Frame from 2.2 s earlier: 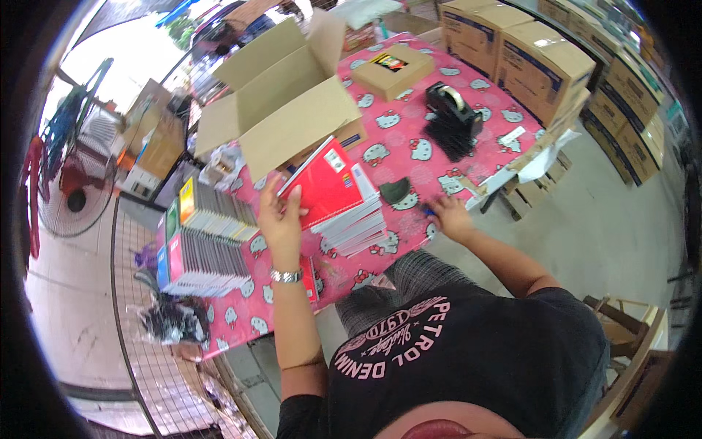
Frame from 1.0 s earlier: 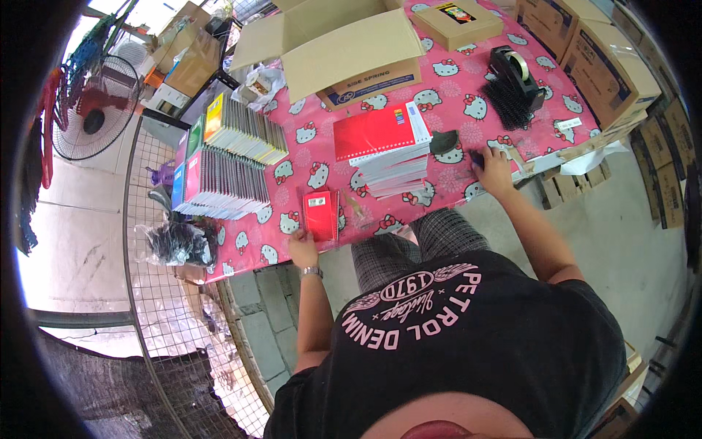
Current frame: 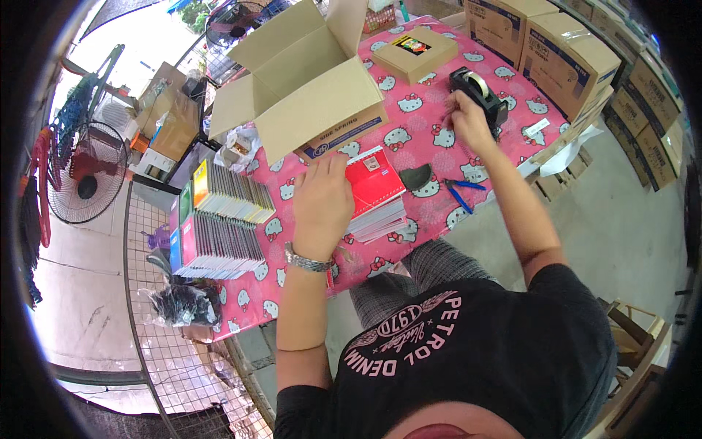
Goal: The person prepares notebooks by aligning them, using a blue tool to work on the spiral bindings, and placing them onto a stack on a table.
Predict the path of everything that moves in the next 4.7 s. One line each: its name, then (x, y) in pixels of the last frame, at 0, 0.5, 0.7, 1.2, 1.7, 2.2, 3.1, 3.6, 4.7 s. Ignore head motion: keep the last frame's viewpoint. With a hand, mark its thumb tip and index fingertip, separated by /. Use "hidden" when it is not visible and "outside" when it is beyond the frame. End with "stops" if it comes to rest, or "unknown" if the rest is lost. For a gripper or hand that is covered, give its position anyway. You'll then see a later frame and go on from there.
dark green rubber pad: (416, 176) (416, 176) (416, 176) (416, 176) (416, 176) (416, 176) (375, 143) (365, 140) (417, 162)
red notebook: (353, 170) (339, 183) (340, 184) (338, 186) (344, 181) (344, 185) (364, 181) (362, 185) (352, 168)
black spiral coil: (451, 115) (401, 146) (407, 152) (404, 159) (409, 160) (403, 171) (417, 163) (391, 157) (344, 148)
left hand: (343, 178)/(341, 161) (359, 175)/(356, 157) (367, 177)/(363, 161) (361, 172)/(355, 162) (363, 169)/(356, 159) (364, 176)/(355, 161) (369, 177)/(346, 166) (350, 182)/(330, 176) (326, 170)/(322, 164)
right hand: (458, 114)/(448, 106) (393, 153)/(381, 137) (394, 160)/(380, 142) (382, 160)/(367, 153) (382, 163)/(365, 152) (381, 136)/(374, 122) (395, 145)/(361, 147) (373, 135)/(342, 146) (456, 200)/(460, 178)

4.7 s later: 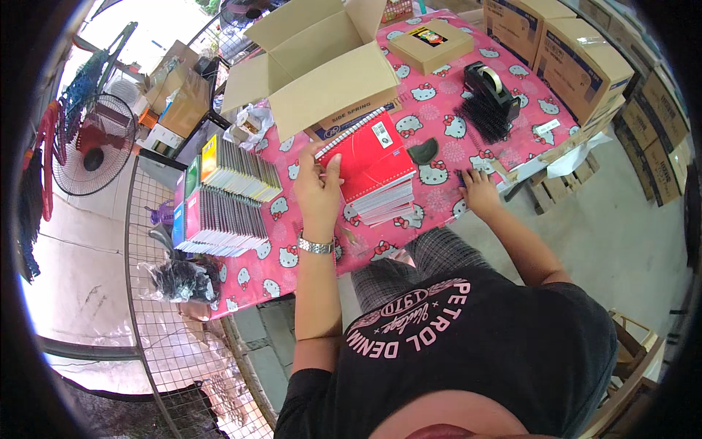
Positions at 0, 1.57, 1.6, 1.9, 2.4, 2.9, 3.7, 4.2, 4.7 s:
blue-handled pliers: (462, 182) (450, 197) stops
red notebook: (360, 148) (296, 250) (297, 252) (325, 252) (331, 252) stops
red notebook: (381, 173) (381, 173) (381, 173) (381, 173) (382, 153) (371, 139) (383, 138) (370, 148) (368, 150)
black spiral coil: (352, 131) (301, 243) (303, 245) hidden hidden hidden hidden hidden hidden
black spiral coil: hidden hidden hidden (459, 117) (432, 117) (424, 132) (418, 145) hidden hidden
left hand: (333, 151)/(329, 146) (283, 229)/(286, 224) (286, 223)/(290, 219) (312, 222)/(313, 214) (367, 173)/(369, 160) (372, 141)/(358, 136) (382, 146)/(374, 128) (375, 146)/(367, 136) (375, 152)/(371, 144)
right hand: (459, 191)/(463, 170) (445, 169)/(443, 153) (446, 157)/(446, 143) (457, 128)/(458, 124) (419, 127)/(409, 113) (404, 137)/(390, 125) (396, 141)/(379, 117) (380, 145)/(377, 137) (384, 150)/(376, 141)

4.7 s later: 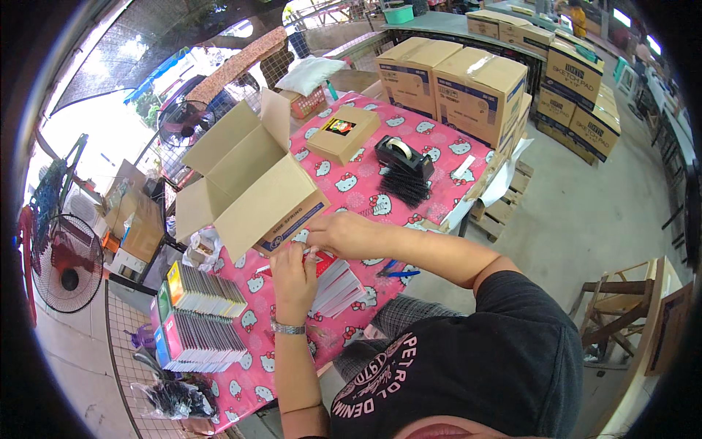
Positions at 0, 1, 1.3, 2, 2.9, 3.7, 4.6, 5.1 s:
blue-handled pliers: (394, 271) (394, 271) (394, 271) (394, 271) (394, 271) (309, 261) (318, 257) (387, 272)
dark green rubber pad: hidden (349, 244) (315, 213) (312, 233) (365, 236) hidden hidden (359, 238)
red notebook: (294, 262) (295, 264) (290, 266) (299, 260) (294, 254) (286, 258) (246, 289) (289, 348)
black spiral coil: hidden (360, 261) (348, 251) (338, 237) (291, 238) (291, 230) (238, 283) (280, 352)
left hand: (311, 255)/(306, 248) (310, 257)/(305, 252) (311, 260)/(295, 252) (318, 253)/(296, 247) (278, 253)/(273, 250) (281, 254)/(271, 250) (248, 305)/(240, 301) (290, 365)/(284, 366)
right hand: (317, 251)/(309, 245) (352, 252)/(354, 235) (332, 205)/(293, 205) (327, 231)/(302, 237) (369, 254)/(362, 232) (319, 276)/(306, 246) (320, 263)/(313, 240) (385, 251)/(386, 244)

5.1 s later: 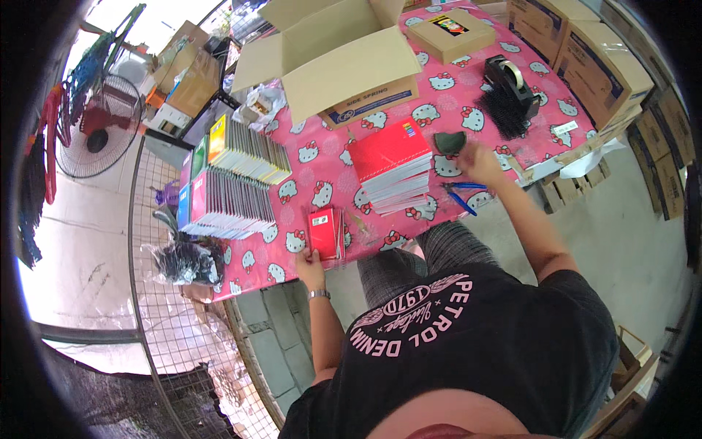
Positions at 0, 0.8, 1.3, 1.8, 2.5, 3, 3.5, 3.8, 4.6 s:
dark green rubber pad: (449, 142) (449, 142) (449, 142) (449, 142) (449, 142) (419, 97) (411, 101) (410, 100) (376, 106)
red notebook: (321, 233) (338, 240) stops
red notebook: (388, 150) (385, 149) (374, 133) (372, 132) (371, 138) (370, 137) (375, 137) (377, 137) (383, 141)
black spiral coil: hidden (484, 96) (438, 117) (437, 122) (433, 132) (445, 137) (440, 128) (440, 127) (404, 125)
left hand: (314, 250)/(307, 248) (384, 166)/(387, 146) (393, 131)/(380, 124) (393, 130)/(379, 123) (402, 136)/(396, 123) (393, 140)/(376, 127) (404, 138)/(380, 125) (403, 137)/(377, 125) (375, 133)/(359, 123)
right hand: (460, 168)/(463, 161) (483, 100)/(473, 93) (433, 122)/(420, 109) (428, 118)/(413, 110) (418, 92)/(412, 90) (420, 100)/(393, 96) (417, 91)/(406, 96) (418, 112)/(407, 105) (389, 103)/(383, 104)

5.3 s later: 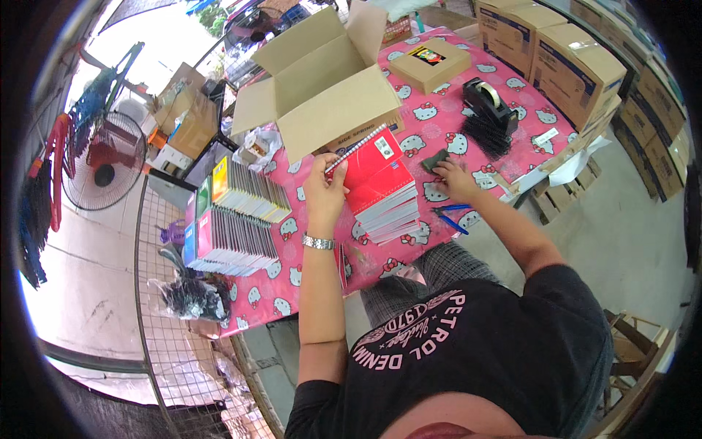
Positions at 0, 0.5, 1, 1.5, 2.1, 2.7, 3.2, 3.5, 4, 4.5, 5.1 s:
blue-handled pliers: (450, 215) (453, 173) (370, 182) (367, 180) (372, 194) (457, 207) stops
red notebook: (365, 157) (355, 168) (358, 153) (363, 155) (344, 165) (331, 256) (336, 252) stops
black spiral coil: (358, 147) (364, 137) (363, 137) (366, 139) (345, 163) hidden hidden hidden hidden hidden hidden
black spiral coil: hidden hidden hidden hidden hidden hidden (474, 128) (433, 132) (418, 158) (426, 152) (437, 145)
left hand: (343, 159)/(339, 159) (350, 157)/(340, 153) (348, 162)/(343, 163) (346, 169)/(343, 158) (325, 188)/(322, 177) (329, 247)/(317, 227) (391, 201)/(393, 180) (370, 180)/(374, 166) (382, 173)/(373, 166) (390, 176)/(383, 165) (400, 172)/(393, 163)
right hand: (436, 186)/(437, 168) (445, 186)/(451, 161) (374, 193)/(371, 162) (374, 192)/(370, 161) (375, 203)/(369, 179) (470, 152)/(476, 142) (478, 140)/(474, 126) (426, 144)/(414, 130) (402, 162)/(397, 152) (408, 176)/(395, 157) (428, 145)/(438, 132)

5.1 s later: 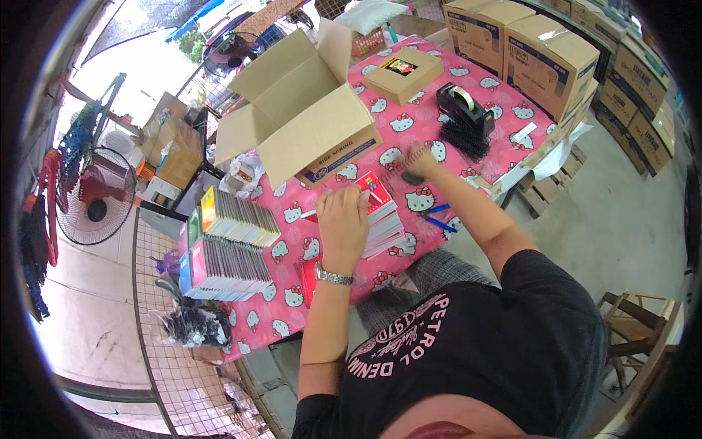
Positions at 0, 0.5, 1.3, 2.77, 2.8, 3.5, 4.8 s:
blue-handled pliers: (437, 216) (437, 216) (437, 216) (377, 209) (369, 212) (416, 187) (428, 226)
dark green rubber pad: (412, 176) (360, 177) (337, 182) (420, 182) stops
red notebook: (341, 203) (344, 205) (344, 206) (337, 182) (336, 183) (280, 249) (333, 286)
red notebook: (377, 195) (377, 195) (377, 195) (377, 195) (377, 195) (377, 195) (340, 201)
black spiral coil: (398, 164) (394, 181) (363, 185) (339, 177) (338, 177) (264, 252) hidden
left hand: (366, 195)/(359, 188) (364, 202)/(342, 194) (340, 207)/(320, 201) (327, 204)/(320, 201) (328, 205)/(320, 201) (269, 268)/(266, 266) (345, 200)/(341, 190)
right hand: (397, 162)/(405, 148) (378, 184)/(365, 178) (348, 184)/(333, 182) (389, 224)/(381, 193) (380, 229)/(369, 196) (416, 196)/(414, 179) (450, 144)/(449, 139)

